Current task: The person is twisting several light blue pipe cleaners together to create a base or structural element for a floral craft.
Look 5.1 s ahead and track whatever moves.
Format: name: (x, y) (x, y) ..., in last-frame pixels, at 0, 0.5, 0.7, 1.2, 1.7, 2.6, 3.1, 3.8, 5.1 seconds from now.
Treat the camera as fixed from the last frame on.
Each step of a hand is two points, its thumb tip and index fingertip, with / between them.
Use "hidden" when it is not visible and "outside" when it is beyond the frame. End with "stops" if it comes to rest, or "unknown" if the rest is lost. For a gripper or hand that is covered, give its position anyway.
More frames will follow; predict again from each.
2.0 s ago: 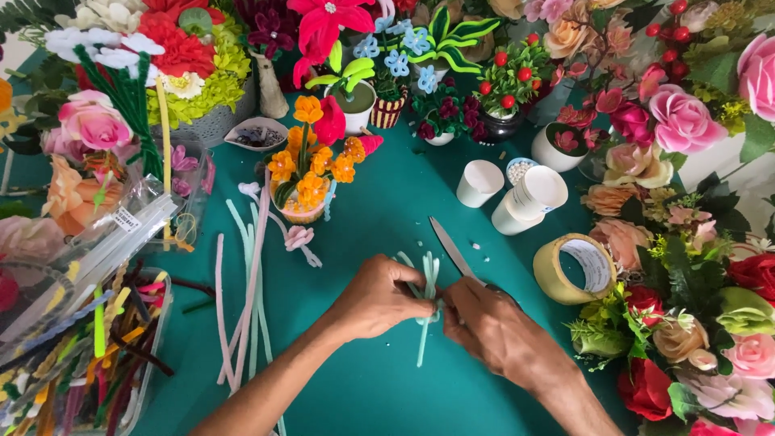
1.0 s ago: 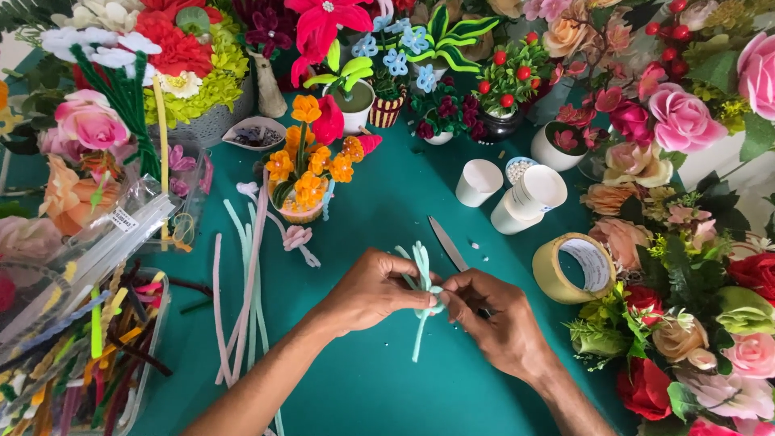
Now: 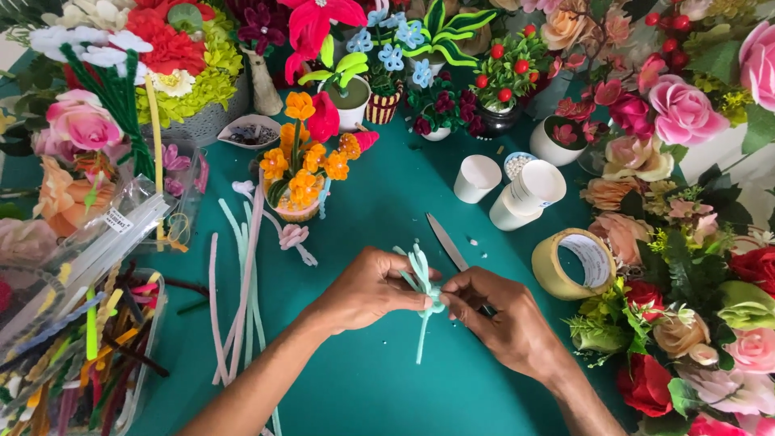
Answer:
left hand: (431, 305)/(436, 293) (437, 306)/(442, 299) (439, 303)/(434, 302) (433, 304)/(417, 308) (433, 301)/(441, 281) (443, 301)/(445, 272) (443, 301)/(447, 277) (441, 304)/(445, 281) (437, 312)/(431, 238)
right hand: (446, 302)/(443, 301) (445, 302)/(449, 309) (439, 302)/(442, 304) (439, 298)/(443, 314) (447, 297)/(442, 291) (450, 285)/(444, 306) (450, 289)/(447, 309) (452, 288)/(454, 308) (446, 303)/(442, 301)

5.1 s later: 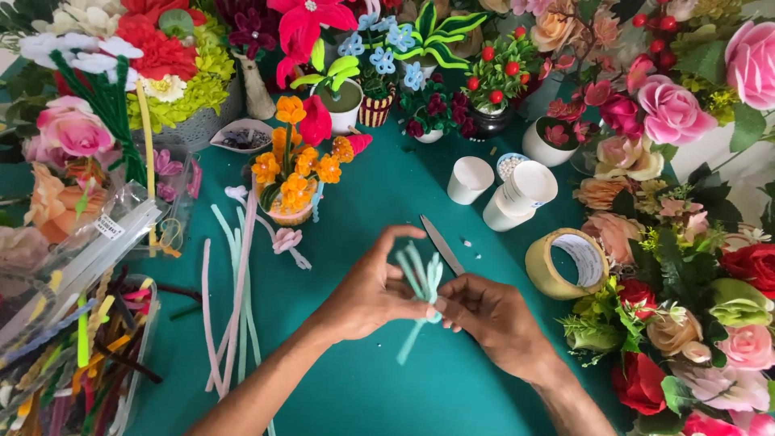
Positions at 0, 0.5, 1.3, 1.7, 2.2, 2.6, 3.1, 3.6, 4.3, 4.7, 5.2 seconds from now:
light blue twisted pipe cleaner bundle: (430, 300) (437, 282) (436, 301) (435, 298) (411, 290) (409, 296) (417, 299) (399, 303) (403, 292) (402, 315) (401, 293)
left hand: (430, 314)/(424, 240) (435, 292)/(437, 274) (437, 308)/(434, 305) (442, 305)/(435, 310) (423, 289)/(406, 312) (421, 299)/(398, 317) (428, 299)/(396, 318) (414, 308)/(374, 320) (416, 296)/(393, 314) (415, 319)/(382, 330) (412, 298)/(389, 314)
right hand: (439, 304)/(435, 303) (440, 298)/(437, 299) (467, 269)/(461, 272) (468, 268)/(461, 274) (457, 287)/(450, 282) (454, 290)/(446, 285) (455, 286)/(450, 286) (448, 305)/(447, 319) (456, 295)/(446, 289) (443, 331)/(442, 331) (443, 303)/(440, 307)

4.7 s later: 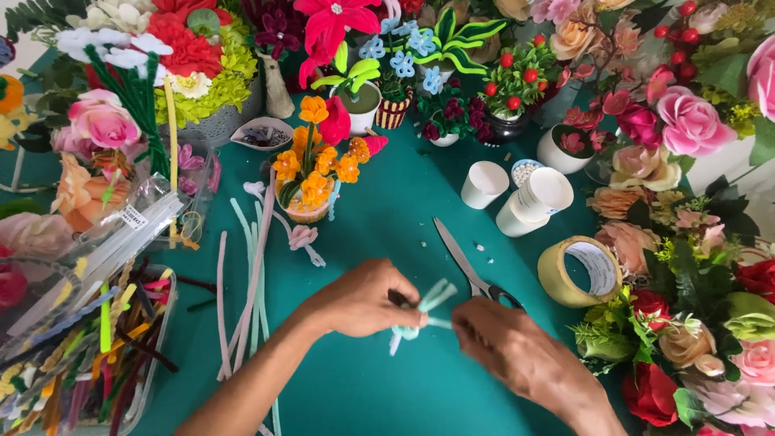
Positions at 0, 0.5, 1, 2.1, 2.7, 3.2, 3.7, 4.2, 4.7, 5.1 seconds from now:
light blue twisted pipe cleaner bundle: (415, 316) (414, 295) (417, 294) (419, 325) (418, 302) (421, 300) (423, 312) (424, 297) (432, 305) (441, 299)
left hand: (428, 320)/(395, 330) (425, 300)/(402, 314) (429, 298)/(408, 313) (433, 328)/(389, 328) (428, 307)/(407, 319) (432, 304)/(409, 317) (431, 313)/(391, 316) (435, 299)/(403, 311) (435, 315)/(450, 277) (434, 308)/(447, 282)
right hand: (455, 334)/(454, 333) (456, 306)/(453, 310) (459, 301)/(449, 294) (449, 338)/(455, 343) (449, 313)/(443, 322) (448, 308)/(441, 304) (445, 329)/(453, 335) (449, 307)/(443, 307) (453, 333)/(461, 334) (464, 307)/(457, 297)

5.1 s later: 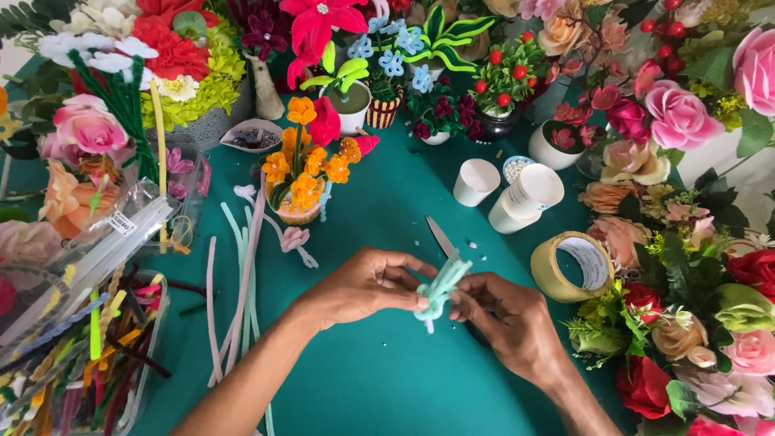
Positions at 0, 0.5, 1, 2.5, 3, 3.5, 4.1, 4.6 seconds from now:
light blue twisted pipe cleaner bundle: (434, 297) (430, 294) (429, 294) (437, 303) (438, 289) (441, 300) (446, 291) (446, 277)
left hand: (426, 306)/(440, 280) (423, 296)/(432, 262) (422, 295)/(434, 261) (433, 304)/(441, 272) (428, 292)/(437, 258) (436, 303)/(442, 269) (443, 293)/(447, 257) (439, 281)/(436, 250)
right hand: (456, 305)/(450, 294) (453, 307)/(447, 302) (454, 319)/(449, 305) (450, 325)/(457, 324) (455, 314)/(455, 303) (452, 319)/(460, 321) (458, 296)/(464, 321) (462, 286)/(449, 297)

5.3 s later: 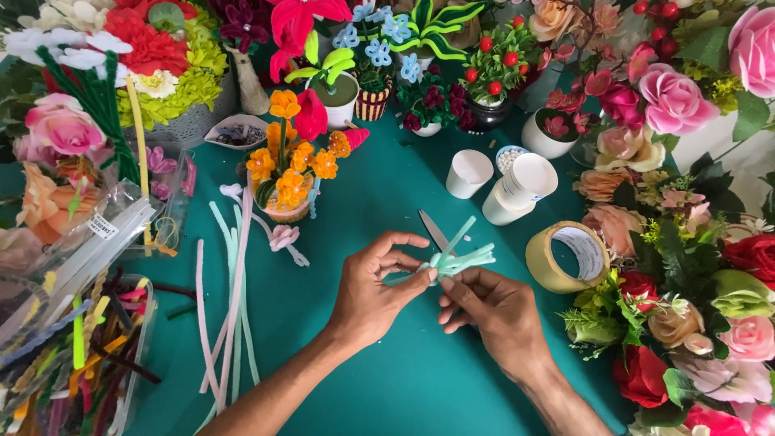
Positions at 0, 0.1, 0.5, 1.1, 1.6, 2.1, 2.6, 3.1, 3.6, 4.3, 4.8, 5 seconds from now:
light blue twisted pipe cleaner bundle: (442, 264) (442, 264) (445, 265) (443, 262) (441, 267) (443, 272) (433, 277) (437, 287) (452, 275) (447, 283) (447, 291) (446, 292)
left hand: (437, 273)/(428, 247) (437, 275)/(429, 247) (440, 275)/(429, 248) (435, 274)/(426, 243) (433, 275)/(424, 235) (438, 277)/(442, 256) (429, 261)/(420, 286) (439, 275)/(435, 275) (446, 282)/(455, 270) (444, 288)/(451, 280) (448, 300)/(451, 295) (448, 303)/(453, 293)
right hand: (445, 281)/(443, 295) (448, 278)/(445, 295) (453, 282)/(450, 288) (447, 278)/(452, 294) (451, 284)/(450, 288) (461, 277)/(451, 271) (442, 297)/(442, 279) (451, 296)/(439, 284) (471, 286)/(460, 274) (461, 287)/(455, 278) (458, 289)/(451, 290) (456, 290)/(450, 293)

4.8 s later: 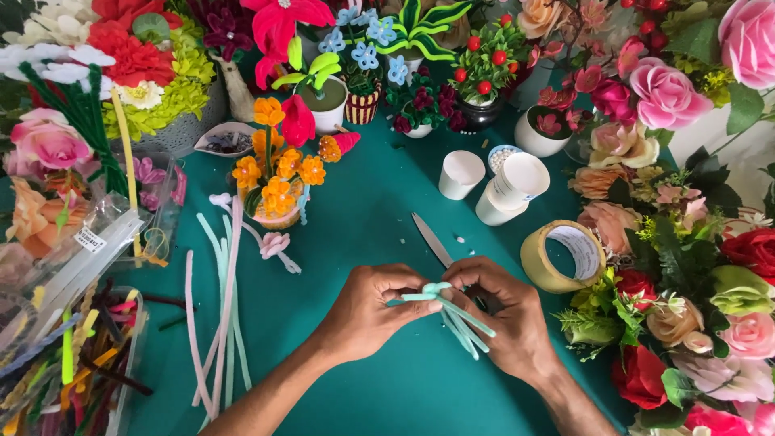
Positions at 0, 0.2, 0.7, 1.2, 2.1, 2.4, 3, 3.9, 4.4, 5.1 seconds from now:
light blue twisted pipe cleaner bundle: (437, 296) (437, 297) (440, 300) (440, 306) (439, 326) (442, 326) (435, 279) (435, 279) (436, 281) (447, 288)
left hand: (439, 305)/(442, 300) (438, 309)/(444, 297) (440, 311)/(442, 300) (431, 315)/(438, 303) (438, 330)/(430, 328) (441, 331)/(430, 330) (426, 292)/(428, 283) (424, 288)/(435, 269) (436, 300)/(442, 268) (441, 308)/(451, 271)
right hand: (448, 294)/(441, 295) (447, 294)/(441, 298) (445, 293)/(440, 299) (451, 290)/(442, 301) (436, 309)/(445, 328) (444, 306)/(443, 324) (460, 300)/(452, 280) (466, 308)/(456, 284) (455, 303)/(447, 286) (460, 297)/(458, 287)

